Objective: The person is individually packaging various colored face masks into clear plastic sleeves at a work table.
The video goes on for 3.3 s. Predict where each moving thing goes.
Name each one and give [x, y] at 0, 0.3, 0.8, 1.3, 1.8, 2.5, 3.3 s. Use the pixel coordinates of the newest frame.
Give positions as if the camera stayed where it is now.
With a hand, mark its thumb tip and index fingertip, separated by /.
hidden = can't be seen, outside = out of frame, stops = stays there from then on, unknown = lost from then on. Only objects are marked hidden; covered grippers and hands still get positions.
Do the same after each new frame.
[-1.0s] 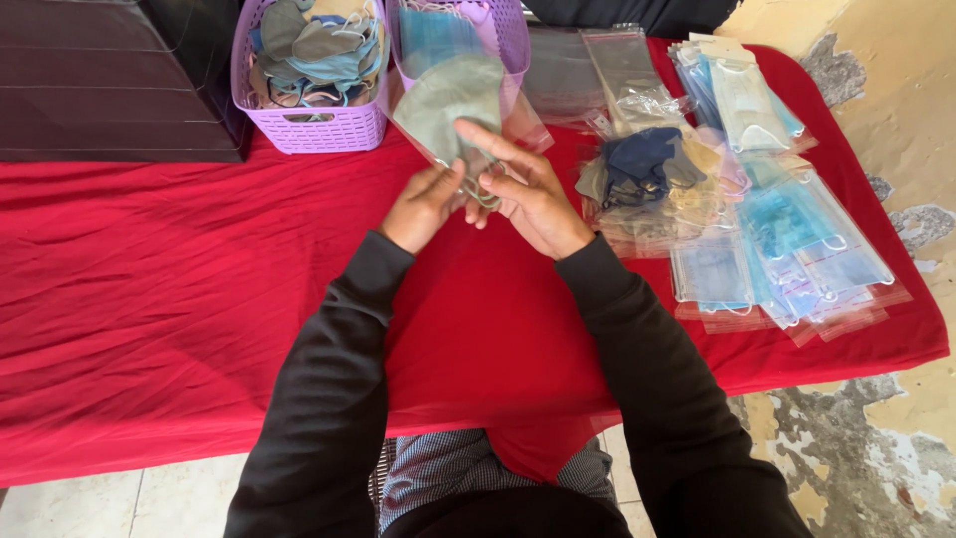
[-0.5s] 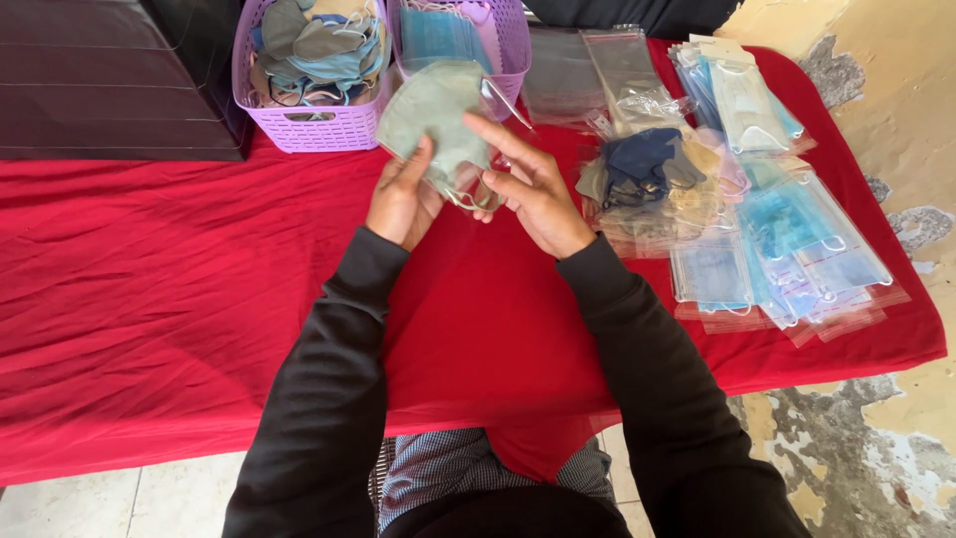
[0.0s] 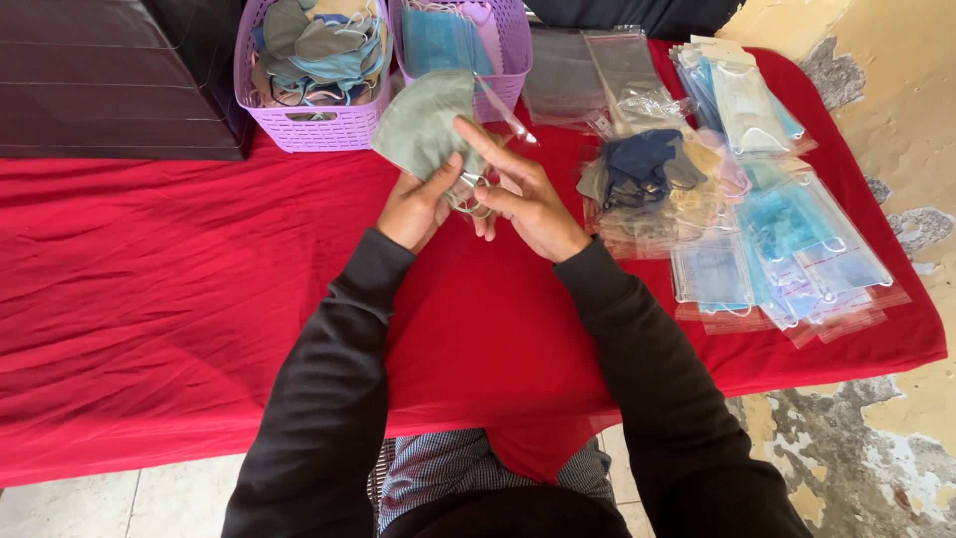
left hand: [468, 160]/[476, 133] [492, 166]/[502, 155] [499, 187]/[499, 159] [474, 160]/[493, 157] [470, 163]/[501, 177] [456, 148]/[482, 140] [453, 161]/[480, 145]
right hand: [477, 190]/[457, 124] [491, 178]/[478, 107] [491, 185]/[472, 117] [505, 175]/[483, 109] [500, 184]/[478, 126] [497, 182]/[473, 132] [461, 179]/[457, 129]

